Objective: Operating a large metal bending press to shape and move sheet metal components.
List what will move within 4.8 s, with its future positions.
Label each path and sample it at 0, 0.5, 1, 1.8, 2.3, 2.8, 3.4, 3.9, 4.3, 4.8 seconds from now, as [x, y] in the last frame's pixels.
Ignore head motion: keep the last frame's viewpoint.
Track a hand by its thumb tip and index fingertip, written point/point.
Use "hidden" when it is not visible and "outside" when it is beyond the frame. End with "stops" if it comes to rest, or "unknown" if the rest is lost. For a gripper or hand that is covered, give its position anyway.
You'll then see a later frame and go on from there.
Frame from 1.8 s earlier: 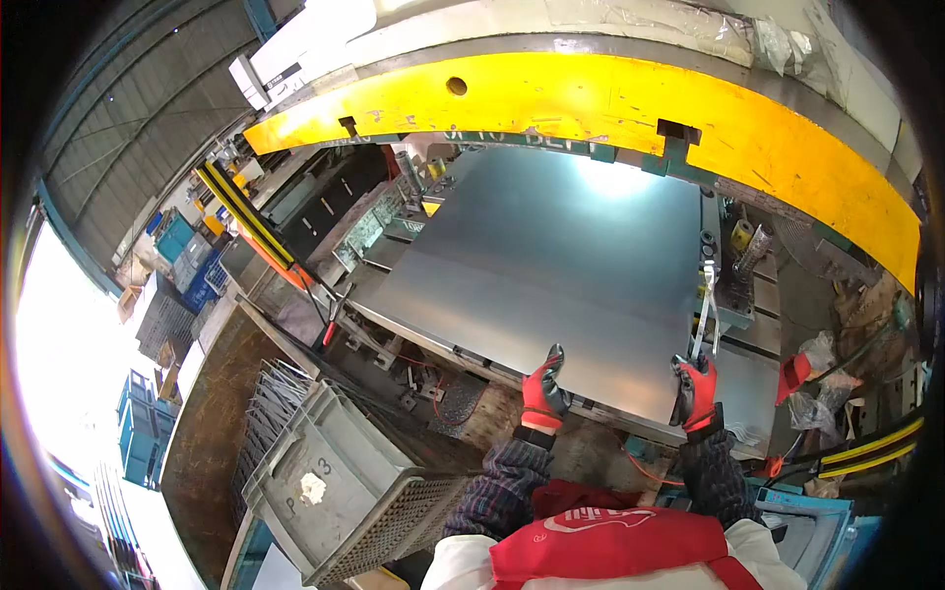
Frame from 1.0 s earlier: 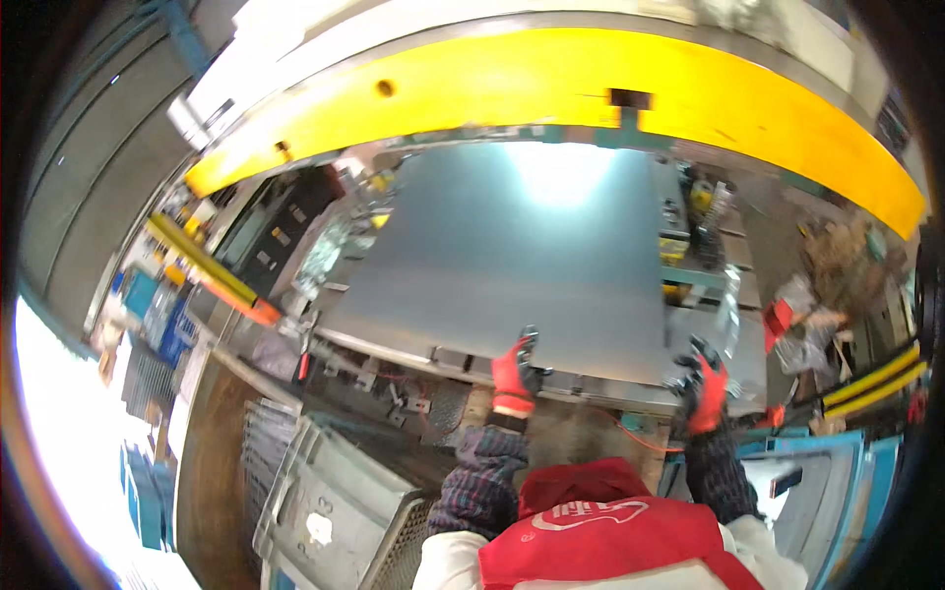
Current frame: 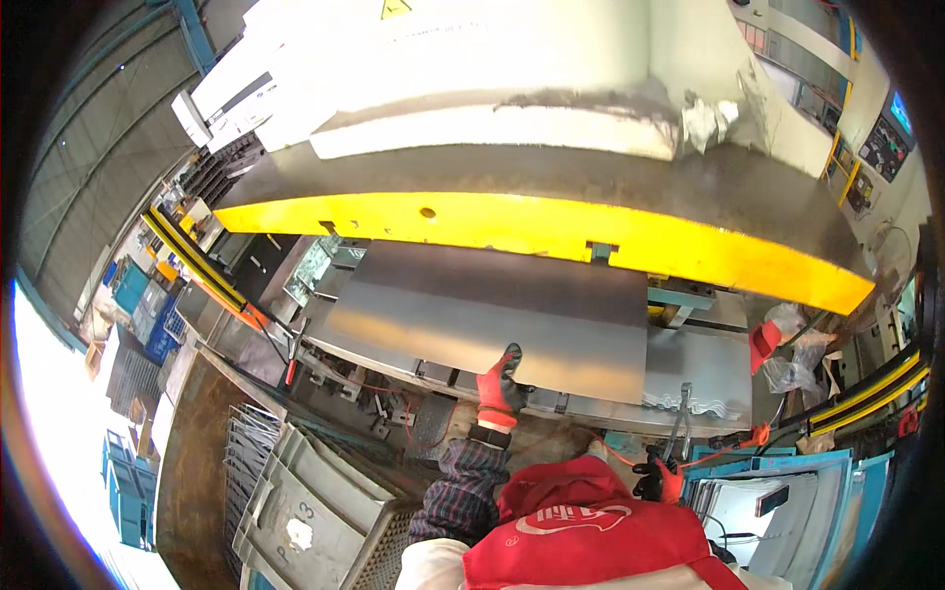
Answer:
large steel sheet stock: [495, 295] [495, 286] [486, 315] [487, 331] [497, 333] [516, 334] [553, 323] [539, 315] [532, 317] [507, 256]
metal sheet pickup tongs: [681, 425] [681, 336] [666, 346] [687, 350] [679, 304] [837, 404] [829, 478] [764, 370] [789, 342] [704, 368]
wavy-edged steel blank: hidden hidden [514, 205] [554, 257] [556, 268] [731, 350] [771, 438] [699, 372] [621, 349] [621, 349]
left hand: [509, 353]/[514, 350] [508, 355]/[515, 346] [501, 429]/[492, 411] [506, 428]/[493, 406] [497, 432]/[484, 411] [479, 419]/[477, 401] [470, 406]/[485, 394] [459, 410]/[468, 401] [471, 418]/[475, 408] [516, 362]/[512, 341]
right hand: [658, 458]/[653, 448] [654, 388]/[654, 378] [656, 398]/[661, 392] [701, 401]/[697, 391] [670, 328]/[659, 324] [791, 482]/[795, 462] [789, 532]/[789, 518] [752, 408]/[746, 402] [768, 376]/[773, 377] [688, 407]/[686, 402]

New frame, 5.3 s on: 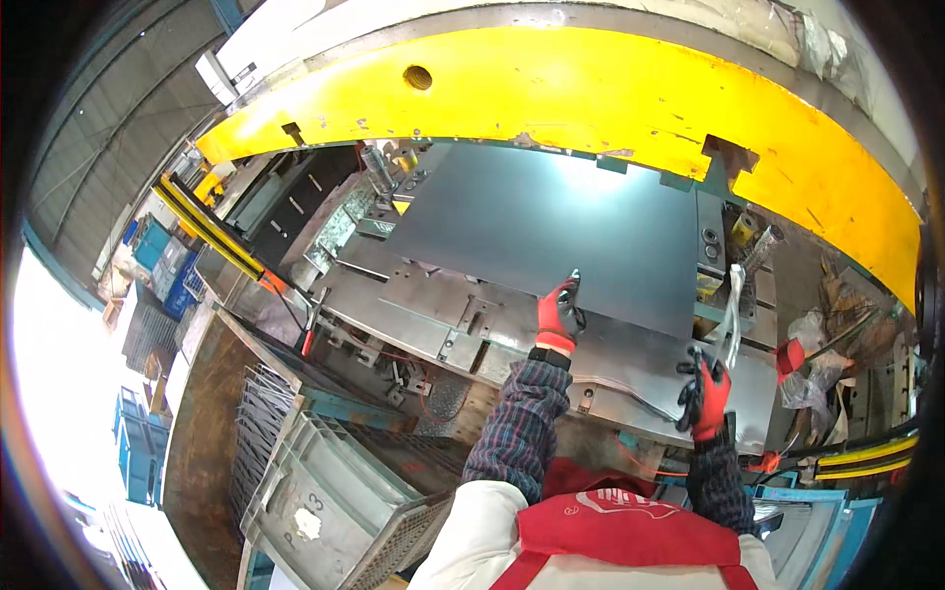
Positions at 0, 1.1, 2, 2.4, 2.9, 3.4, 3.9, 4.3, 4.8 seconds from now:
large steel sheet stock: [554, 229] [569, 227] [569, 227] [569, 227] [558, 264] [547, 269] [489, 259] stops
metal sheet pickup tongs: [731, 314] [719, 437] [704, 448] [698, 474] [740, 441] [705, 274] [736, 436] [756, 437] [790, 445]
wavy-edged steel blank: hidden hidden hidden hidden [575, 204] [570, 200] [578, 296] [619, 362] [633, 445]
left hand: [563, 294]/[567, 283] [571, 434]/[577, 429] [581, 438]/[591, 433] [577, 317]/[593, 308] [561, 334]/[560, 316] [565, 342]/[567, 322] [592, 408]/[607, 393] [600, 464]/[618, 447] [591, 501]/[602, 489]
right hand: [698, 362]/[694, 354] [680, 466]/[683, 462] [671, 471]/[661, 466] [674, 493]/[659, 487] [704, 477]/[709, 470] [708, 337]/[712, 337] [699, 497]/[696, 478] [701, 481]/[707, 472] [756, 501]/[752, 491]

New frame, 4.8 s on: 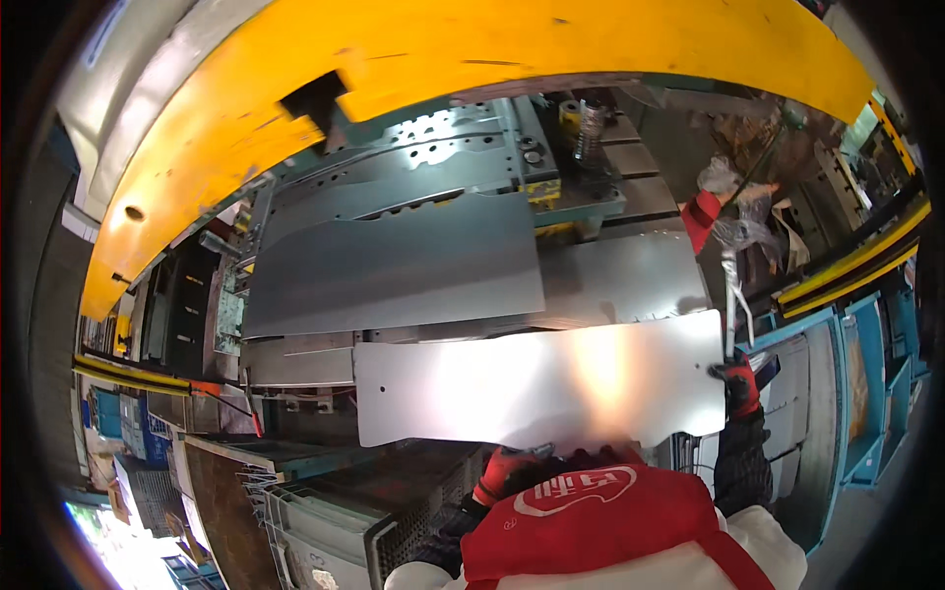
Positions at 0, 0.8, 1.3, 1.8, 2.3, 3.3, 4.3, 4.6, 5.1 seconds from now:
large steel sheet stock: [399, 265] [399, 265] [372, 273] [353, 206] [355, 205] [355, 201] [312, 224] stops
metal sheet pickup tongs: [734, 302] [701, 343] [659, 318] [659, 335] [626, 297] [525, 164] [585, 394] [576, 386] [574, 381]
wavy-edged steel blank: [543, 383] [582, 286] [544, 298] stops
left hand: [537, 452]/[544, 435] [547, 329]/[553, 330] [407, 311]/[412, 299] [394, 222]/[400, 214] [406, 242]/[410, 237] [412, 185]/[386, 180] [501, 492]/[498, 490] [495, 476]/[492, 475] [491, 469]/[487, 467]
right hand: [724, 373]/[716, 364] [693, 388]/[691, 384] [660, 374]/[658, 368] [652, 397]/[648, 385] [633, 369]/[640, 343] [561, 194]/[550, 197] [606, 442]/[602, 432] [597, 434]/[593, 423] [591, 428]/[585, 417]

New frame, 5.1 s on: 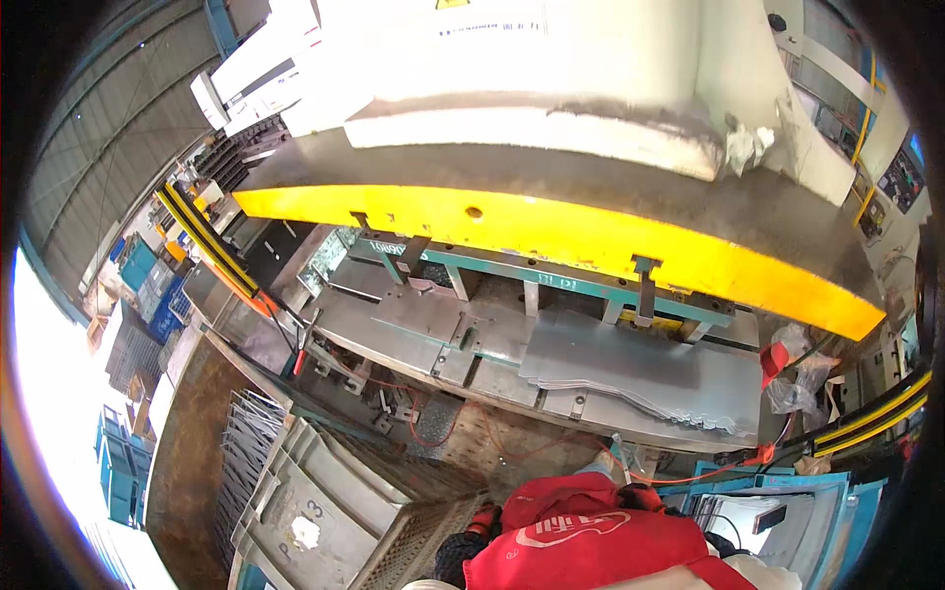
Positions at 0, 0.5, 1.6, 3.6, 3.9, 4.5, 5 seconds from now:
large steel sheet stock: [546, 212] [546, 212] [546, 212] [546, 212] [546, 212] [546, 212] [567, 260]
metal sheet pickup tongs: [623, 459] [629, 463] [702, 263] [771, 430] [771, 477] [749, 461] [726, 405]
wavy-edged steel blank: hidden hidden hidden [594, 401] [649, 383] [656, 382] [613, 383]
left hand: [502, 510]/[497, 508] [510, 507]/[507, 504] [546, 192]/[551, 183] [589, 430]/[591, 440] [634, 395]/[635, 400] [647, 403]/[644, 418] [554, 276]/[574, 257]
right hand: [620, 505]/[617, 495] [625, 514]/[624, 502] [682, 299]/[687, 295] [766, 493]/[760, 487] [753, 531]/[748, 525] [732, 508]/[726, 502] [715, 445]/[738, 431]

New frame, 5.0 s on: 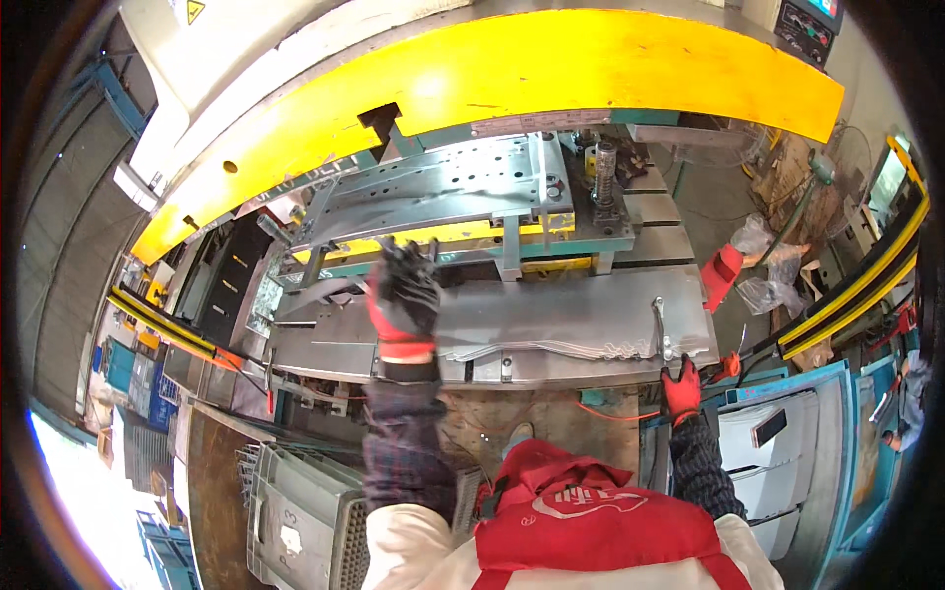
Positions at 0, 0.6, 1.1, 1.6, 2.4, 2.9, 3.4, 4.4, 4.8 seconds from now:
large steel sheet stock: [399, 243] [332, 385] [375, 477] [373, 475] [368, 458] [334, 567] [202, 585] hidden hidden
left hand: [379, 263]/[392, 241] [166, 585]/[146, 563] outside outside outside unknown
right hand: [667, 372]/[690, 352] [558, 301]/[516, 312] [575, 322]/[553, 328] [558, 324]/[540, 324] [551, 315]/[527, 322] [497, 397]/[478, 406] [203, 487]/[203, 502] [487, 515]/[484, 518] [536, 538]/[528, 528]

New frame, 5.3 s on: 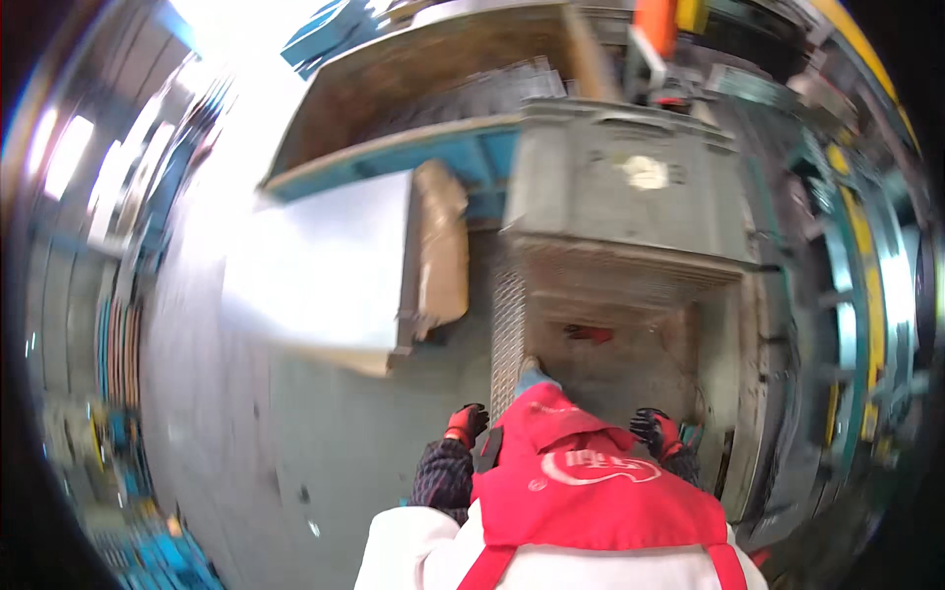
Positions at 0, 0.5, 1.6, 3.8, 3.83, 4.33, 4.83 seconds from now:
metal sheet pickup tongs: [388, 326] [388, 326] [404, 350] hidden hidden hidden hidden
plain shiny steel sheet: [322, 265] [322, 265] [328, 285] [372, 266] [385, 267] [510, 272] [529, 251]
left hand: [476, 406]/[484, 404] [471, 439]/[476, 433] [443, 442]/[451, 434] [347, 366]/[346, 353] [337, 373]/[339, 359] [372, 405]/[370, 389] [337, 390]/[331, 382]
right hand: [649, 416]/[639, 412] [578, 367]/[573, 366] [455, 365]/[458, 353] [406, 249]/[414, 258] [419, 245]/[426, 253] [701, 273]/[699, 233] [718, 288]/[704, 296]

